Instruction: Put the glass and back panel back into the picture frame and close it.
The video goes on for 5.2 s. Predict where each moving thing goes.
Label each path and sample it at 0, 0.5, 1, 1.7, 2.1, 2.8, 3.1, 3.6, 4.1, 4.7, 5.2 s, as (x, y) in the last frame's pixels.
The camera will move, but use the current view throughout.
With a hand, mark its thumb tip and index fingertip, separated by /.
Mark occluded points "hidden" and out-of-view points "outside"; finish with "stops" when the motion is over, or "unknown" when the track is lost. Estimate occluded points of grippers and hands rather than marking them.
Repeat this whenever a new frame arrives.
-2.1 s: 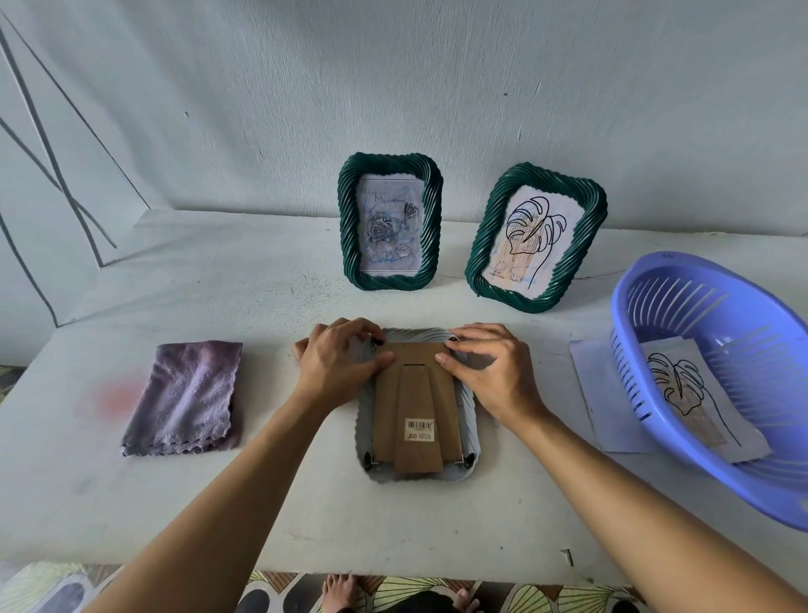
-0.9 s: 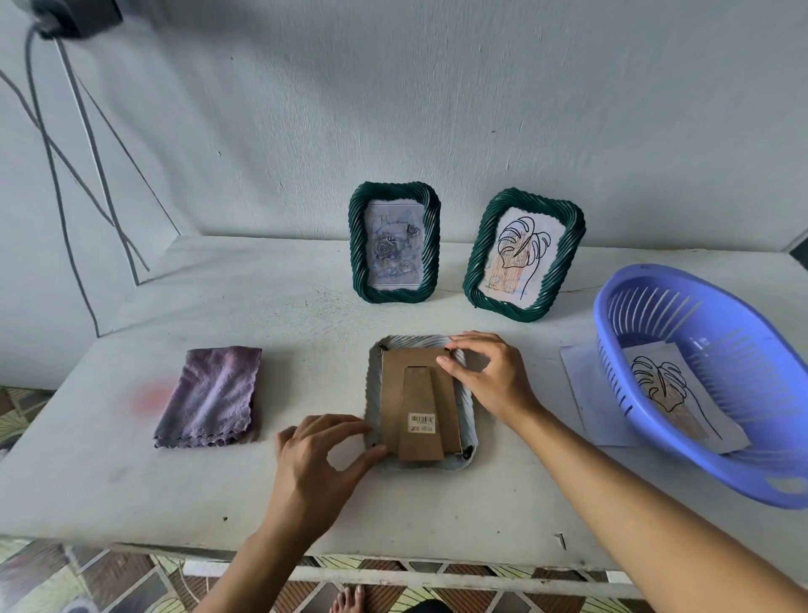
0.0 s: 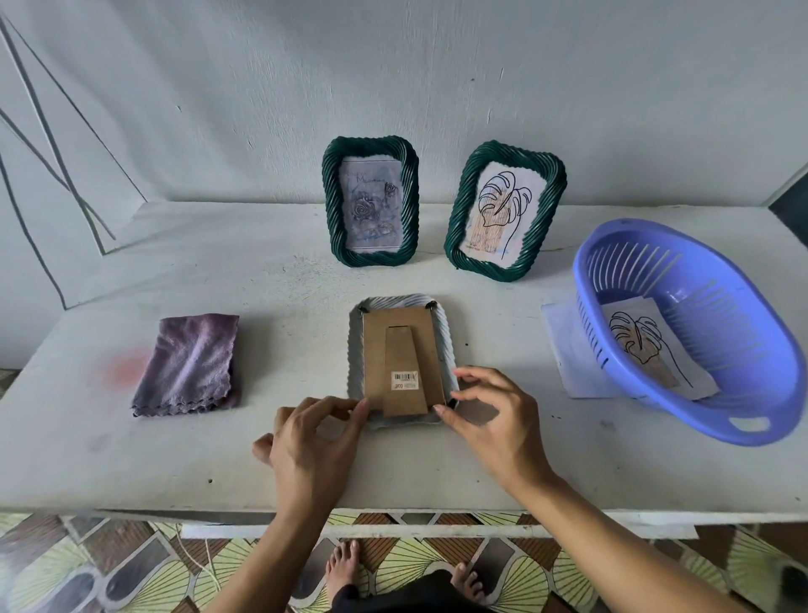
gray picture frame: (401, 360) (406, 365) (403, 370) (402, 386) (404, 389) (404, 377) (406, 366) (409, 328) (361, 288) (339, 337) (328, 345)
left hand: (368, 396)/(361, 412) (375, 398)/(363, 415) (379, 404)/(373, 417) (377, 428)/(368, 411) (381, 426)/(368, 412) (369, 414)/(363, 418) (399, 368)/(393, 351) (418, 345)/(415, 318) (364, 297)/(359, 257) (320, 340)/(327, 324) (258, 322)/(260, 314)
right hand: (439, 410)/(453, 400) (442, 410)/(456, 409) (441, 409)/(451, 406) (439, 414)/(445, 402) (439, 411)/(440, 399) (437, 393)/(443, 389) (448, 345)/(461, 338) (446, 322)/(444, 303) (397, 307)/(390, 287) (400, 342)/(402, 334) (403, 338)/(399, 322)

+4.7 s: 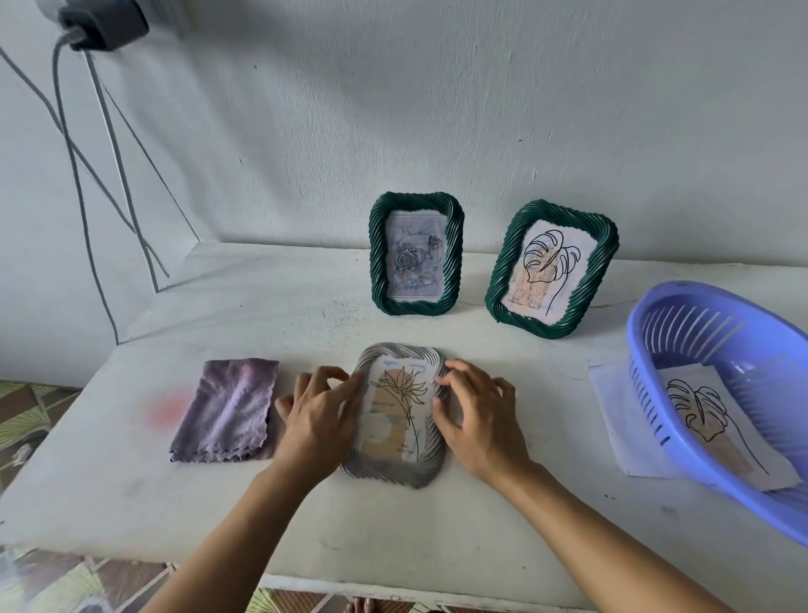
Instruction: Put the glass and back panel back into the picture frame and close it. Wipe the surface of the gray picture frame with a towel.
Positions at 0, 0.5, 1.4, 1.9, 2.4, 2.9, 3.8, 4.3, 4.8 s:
gray picture frame: (395, 415) (387, 427) (387, 427) (387, 427) (387, 427) (378, 416) (366, 412) stops
purple towel: (227, 411) (227, 411) (261, 391) (389, 379) (453, 338) (408, 379) (404, 375) (389, 415) (402, 428)
left hand: (359, 393)/(366, 375) (299, 372)/(302, 363) (247, 352)/(254, 362) (360, 321)/(370, 348) (359, 401)/(360, 369) (355, 432)/(360, 383) (355, 433)/(358, 382) (358, 442)/(358, 384) (358, 441)/(358, 381)
right hand: (440, 399)/(441, 390) (443, 395)/(439, 376) (440, 383)/(439, 369) (406, 366)/(386, 358) (462, 330)/(470, 318) (392, 410)/(402, 392) (398, 406)/(392, 371) (402, 432)/(384, 421) (386, 473)/(379, 411)

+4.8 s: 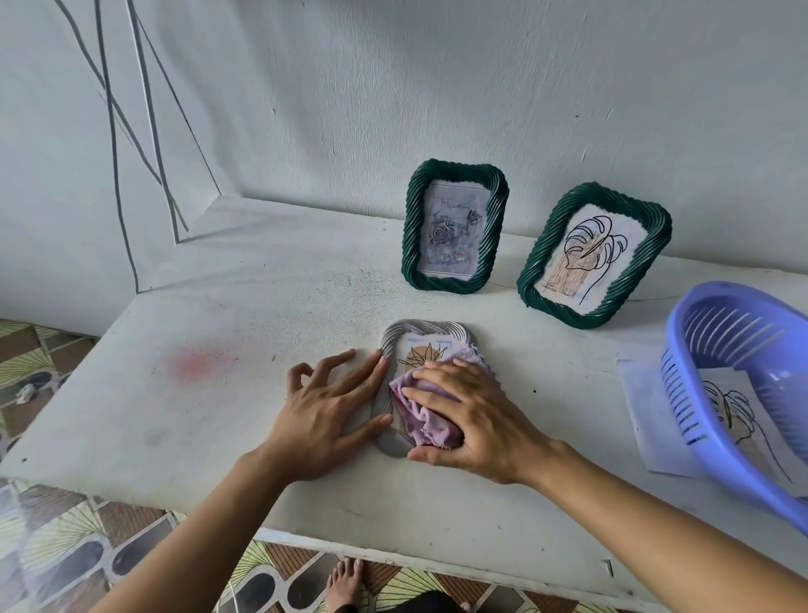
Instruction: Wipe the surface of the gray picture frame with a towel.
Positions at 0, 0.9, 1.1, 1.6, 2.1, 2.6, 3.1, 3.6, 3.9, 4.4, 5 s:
purple towel: (429, 404) (459, 358) (444, 350) (430, 387) (466, 385) (460, 412) (456, 407) (447, 347) (423, 368) (454, 369) (442, 345)
right hand: (412, 447)/(406, 385) (457, 381)/(457, 349) (432, 364)/(435, 348) (412, 416)/(401, 387) (462, 410)/(455, 375) (452, 432)/(441, 409) (443, 427)/(433, 412) (441, 368)/(450, 340) (408, 388)/(403, 361) (444, 385)/(445, 357) (437, 359)/(441, 344)

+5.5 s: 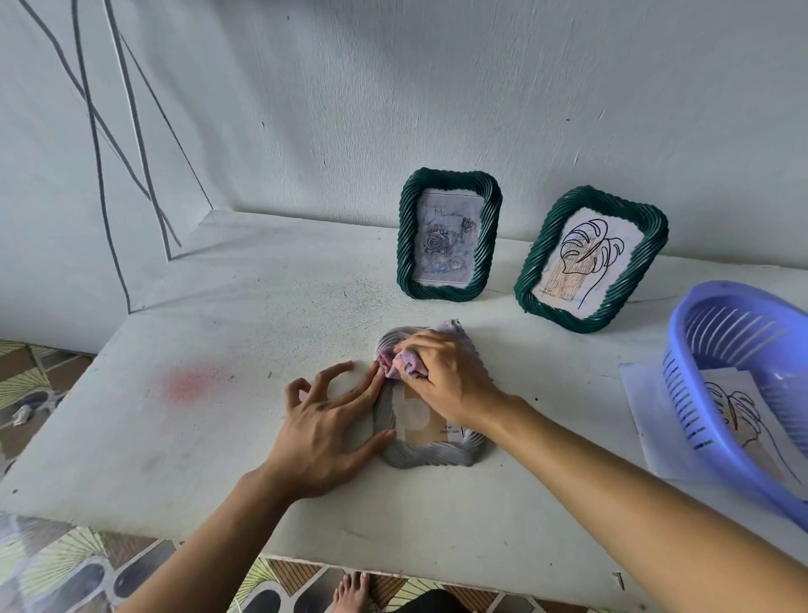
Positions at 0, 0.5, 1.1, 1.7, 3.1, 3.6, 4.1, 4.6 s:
gray picture frame: (428, 397) (425, 397) (436, 398) (436, 398) (436, 398) (436, 398) (441, 401) (441, 380)
purple towel: (410, 359) (463, 425) (512, 359) (348, 358) (274, 356) (292, 364) (256, 370) (256, 370)
left hand: (390, 428)/(386, 364) (390, 428)/(384, 365) (416, 388)/(405, 347) (308, 311)/(322, 324) (300, 369)/(277, 340) (297, 356)/(294, 338) (400, 370)/(390, 365) (386, 333)/(388, 317)
right hand: (400, 367)/(402, 347) (445, 445)/(449, 435) (529, 300)/(514, 323) (435, 353)/(435, 335) (465, 363)/(466, 342) (471, 363)/(475, 343) (471, 354)/(482, 343) (484, 339)/(494, 320)

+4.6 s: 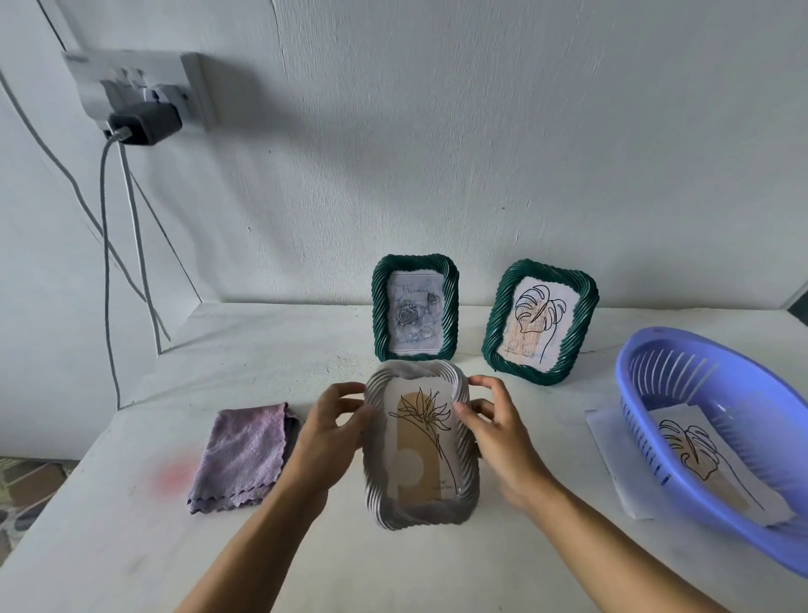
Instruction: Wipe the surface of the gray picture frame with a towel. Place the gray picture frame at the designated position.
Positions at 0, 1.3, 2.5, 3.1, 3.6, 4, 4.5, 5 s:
gray picture frame: (420, 444) (300, 303) (303, 322) stops
green picture frame with bluish-gray picture: (415, 308) (415, 308) (415, 308) (415, 308) (415, 308) (416, 312) (427, 354) (453, 421)
left hand: (366, 404)/(367, 389) (263, 287)/(257, 268) (268, 322)/(254, 292) (337, 332)/(339, 330) (392, 301)/(373, 274) (394, 309)/(372, 289) (377, 356)/(378, 323) (397, 422)/(396, 379)
right hand: (455, 401)/(463, 382) (337, 275)/(338, 250) (337, 319)/(342, 268) (433, 337)/(435, 327) (456, 303)/(465, 281) (444, 304)/(456, 286) (467, 338)/(467, 319) (498, 397)/(493, 373)

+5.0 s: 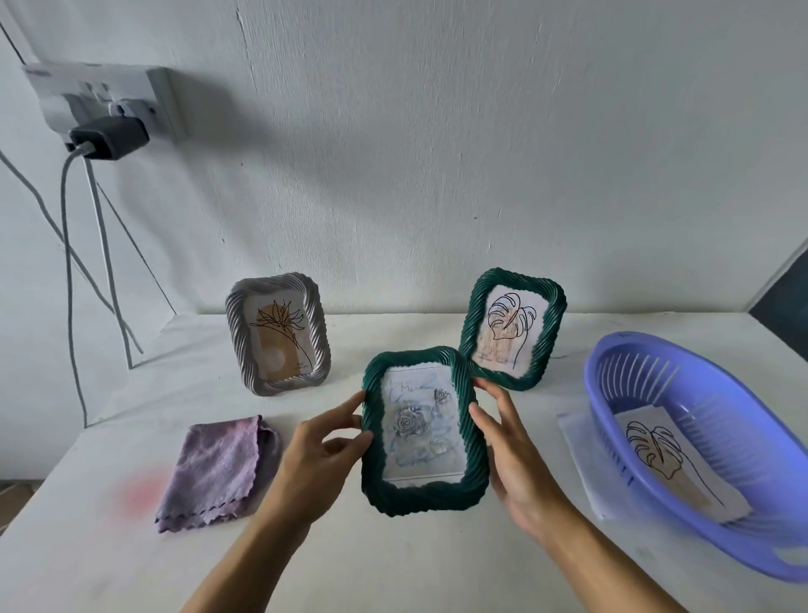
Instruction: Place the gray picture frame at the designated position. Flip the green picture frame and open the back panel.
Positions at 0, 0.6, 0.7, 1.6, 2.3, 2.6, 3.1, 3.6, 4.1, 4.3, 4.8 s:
green picture frame with bluish-gray picture: (424, 430) (462, 463) (458, 455) (386, 470) (405, 477) stops
left hand: (368, 432)/(367, 389) (417, 482)/(414, 450) (420, 480)/(419, 449) (344, 437)/(365, 424) (378, 452)/(367, 427) (383, 458)/(366, 426) (384, 457)/(371, 416) (385, 449)/(374, 406) (362, 471)/(356, 431) (367, 518)/(365, 464) (363, 519)/(362, 467)
right hand: (467, 405)/(462, 381) (484, 423)/(484, 401) (475, 418)/(474, 395) (387, 462)/(388, 427) (414, 462)/(423, 428) (429, 437)/(435, 416) (430, 438)/(433, 412) (430, 436)/(434, 409) (442, 459)/(442, 432) (438, 502)/(434, 456) (439, 516)/(432, 461)

